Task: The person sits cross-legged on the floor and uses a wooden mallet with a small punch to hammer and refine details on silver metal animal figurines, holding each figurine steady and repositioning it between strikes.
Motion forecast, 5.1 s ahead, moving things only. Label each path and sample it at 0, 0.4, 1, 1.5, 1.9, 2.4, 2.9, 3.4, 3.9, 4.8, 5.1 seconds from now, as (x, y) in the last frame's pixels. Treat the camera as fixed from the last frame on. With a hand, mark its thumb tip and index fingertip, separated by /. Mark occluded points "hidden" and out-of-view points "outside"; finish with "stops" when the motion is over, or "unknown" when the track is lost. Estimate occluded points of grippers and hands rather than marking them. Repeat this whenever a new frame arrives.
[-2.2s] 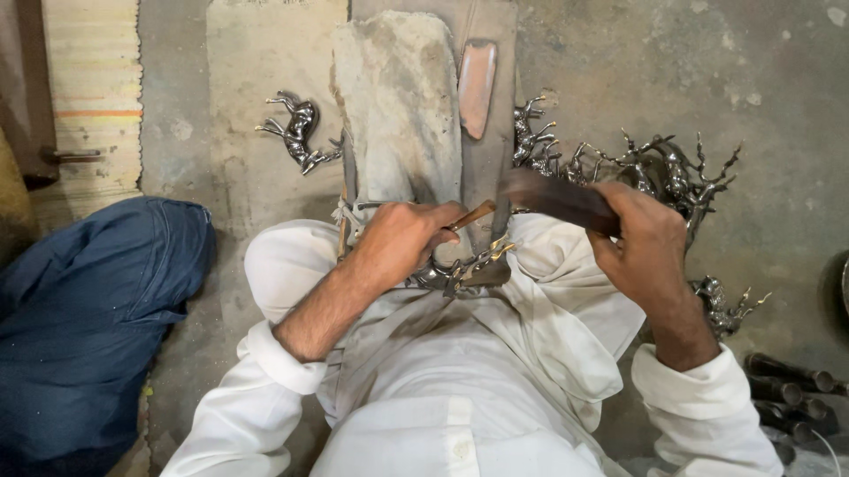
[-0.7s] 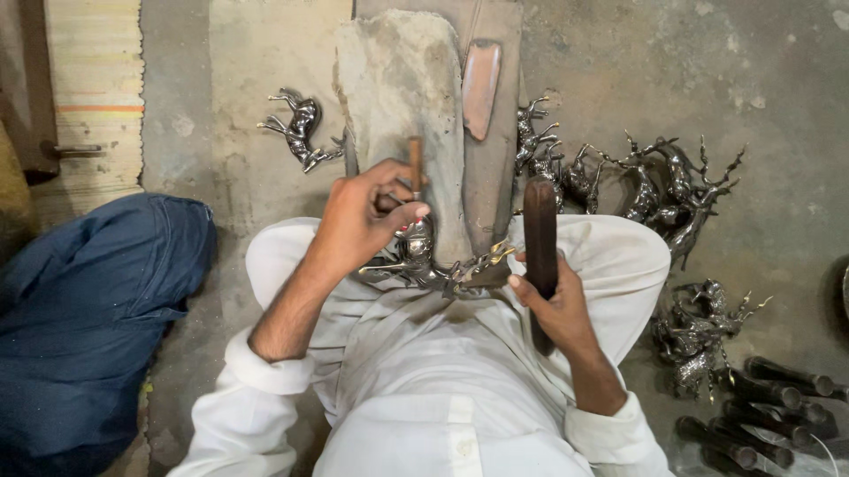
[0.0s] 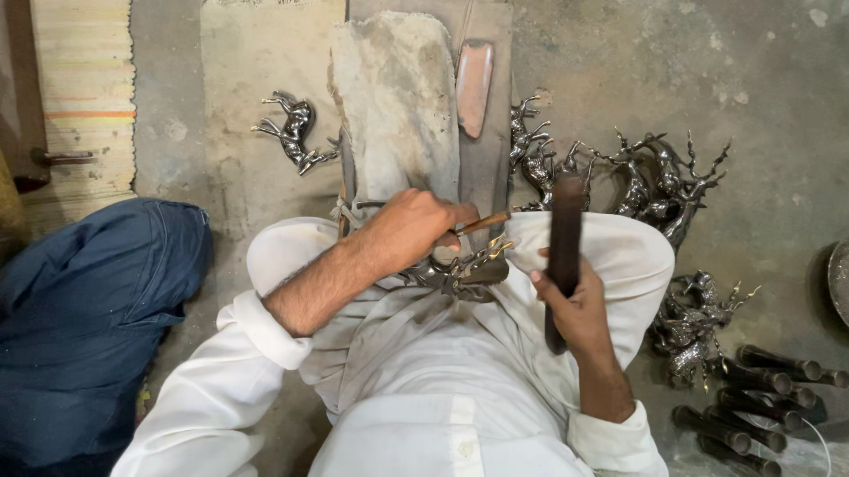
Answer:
long dark wooden mallet stick: (564, 258) (562, 258) (545, 241) (522, 159) (537, 102) (569, 105) (576, 110) (592, 138) (554, 109) (532, 117) (547, 117)
small brown metal punch: (478, 225) (477, 230) (375, 183) (388, 191) (399, 197) (420, 192) (436, 182) (422, 178) (399, 210) stops
left hand: (457, 242)/(467, 220) (453, 245)/(466, 225) (404, 213)/(390, 188) (415, 206)/(393, 198) (426, 207)/(403, 207) (432, 205)/(411, 201) (440, 204)/(429, 178) (431, 199)/(416, 177) (423, 212)/(405, 198) (427, 210)/(405, 214) (427, 213)/(410, 212)
right hand: (534, 276)/(544, 255) (561, 265)/(576, 244) (519, 259)/(523, 247) (519, 180)/(520, 137) (515, 129)/(472, 93) (549, 137)/(518, 98) (568, 131)/(552, 92) (586, 161)/(566, 125) (544, 130)/(511, 106) (507, 134)/(482, 111) (535, 139)/(500, 111)

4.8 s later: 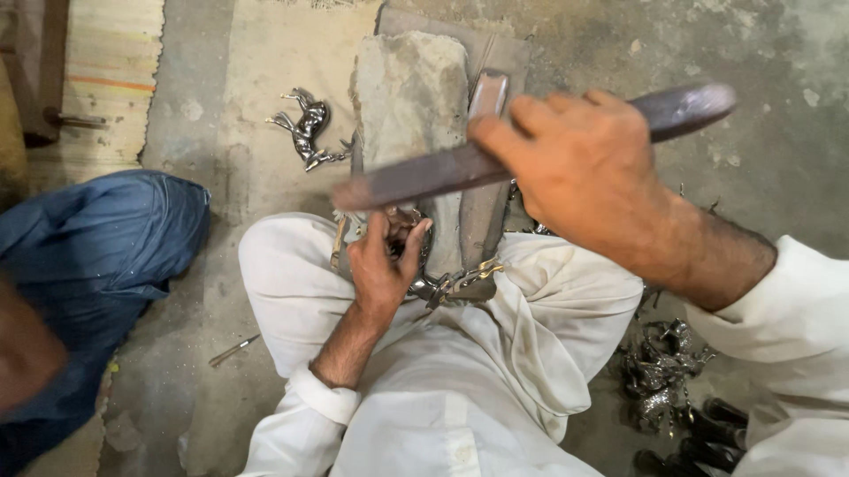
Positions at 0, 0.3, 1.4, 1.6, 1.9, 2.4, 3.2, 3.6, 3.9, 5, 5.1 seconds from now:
long dark wooden mallet stick: (537, 148) (551, 150) (592, 193) (591, 199) (582, 206) (569, 194) (566, 163) (572, 172) (570, 182) (580, 213) (581, 214)
small brown metal punch: (395, 220) (399, 225) (442, 209) (449, 207) (457, 213) (404, 210) (393, 230) (397, 241) hidden hidden hidden
left hand: (425, 223)/(403, 223) (425, 225)/(408, 222) (443, 225)/(439, 203) (446, 225)/(442, 201) (438, 228)/(455, 201) (421, 226)/(408, 202) (422, 227)/(405, 217) (422, 233)/(403, 222) (419, 233)/(400, 223) (422, 242)/(428, 226) (429, 242)/(434, 228)
right hand: (512, 161)/(491, 136) (537, 169)/(508, 138) (584, 207)/(575, 170) (584, 211)/(584, 177) (584, 222)/(584, 188) (568, 202)/(558, 173) (528, 172)/(506, 143) (523, 183)/(503, 162) (527, 185)/(514, 173) (580, 220)/(561, 185) (585, 221)/(563, 190)

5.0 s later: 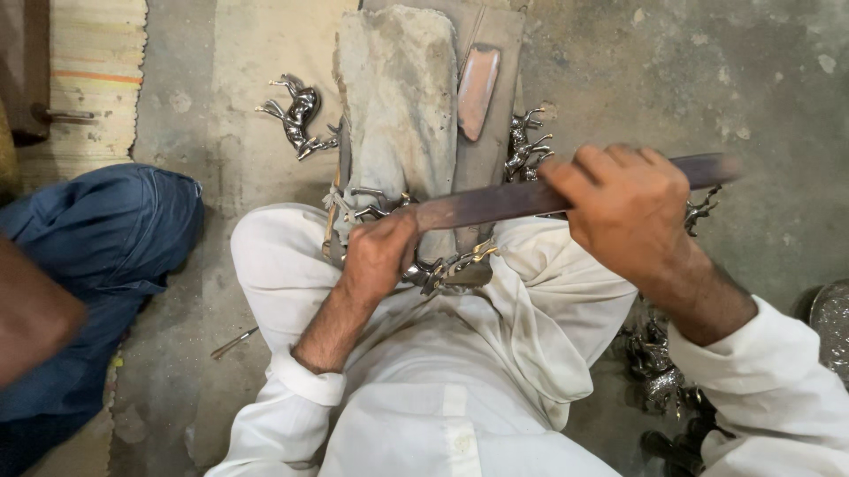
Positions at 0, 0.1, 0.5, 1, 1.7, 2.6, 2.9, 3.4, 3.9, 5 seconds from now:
long dark wooden mallet stick: (577, 192) (579, 193) (589, 192) (577, 188) (588, 205) (564, 195) (540, 190) (563, 161) (543, 239) (546, 102)
small brown metal punch: hidden hidden (437, 217) (448, 204) (459, 216) hidden hidden (323, 192) (394, 190) (403, 182)
left hand: (418, 228)/(423, 211) (425, 228)/(429, 213) (421, 224)/(433, 208) (427, 219)/(445, 194) (426, 226)/(451, 206) (408, 238)/(410, 222) (410, 243)/(411, 229) (362, 205)/(340, 188) (407, 212)/(401, 186) (397, 209)/(401, 180)
right hand: (577, 199)/(556, 163) (583, 200)/(559, 168) (594, 198)/(585, 162) (585, 217)/(582, 182) (583, 226)/(590, 196) (558, 190)/(536, 174) (533, 185)/(512, 176) (552, 213)/(569, 174) (526, 264)/(521, 239) (533, 141)/(550, 98)

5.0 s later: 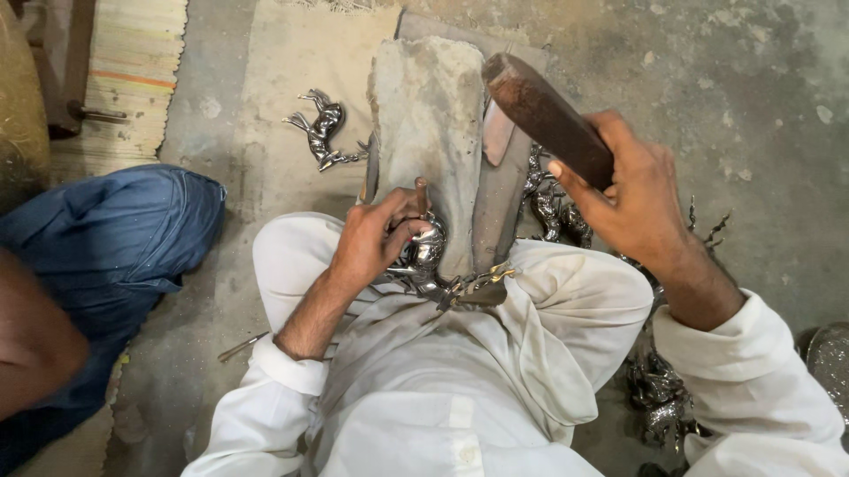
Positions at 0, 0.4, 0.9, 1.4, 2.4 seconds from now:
long dark wooden mallet stick: (568, 135) (567, 174) (533, 165) (535, 138) (572, 186)
small brown metal punch: (422, 200) (420, 205) (378, 211) (384, 204) (421, 213)
left hand: (414, 225)/(420, 197) (418, 226)/(417, 197) (406, 224)/(389, 220) (413, 223)/(391, 221) (420, 231)/(415, 212)
right hand: (554, 170)/(572, 131) (560, 191)/(539, 154) (524, 186)/(508, 151) (495, 148)/(475, 126) (564, 194)/(544, 170)

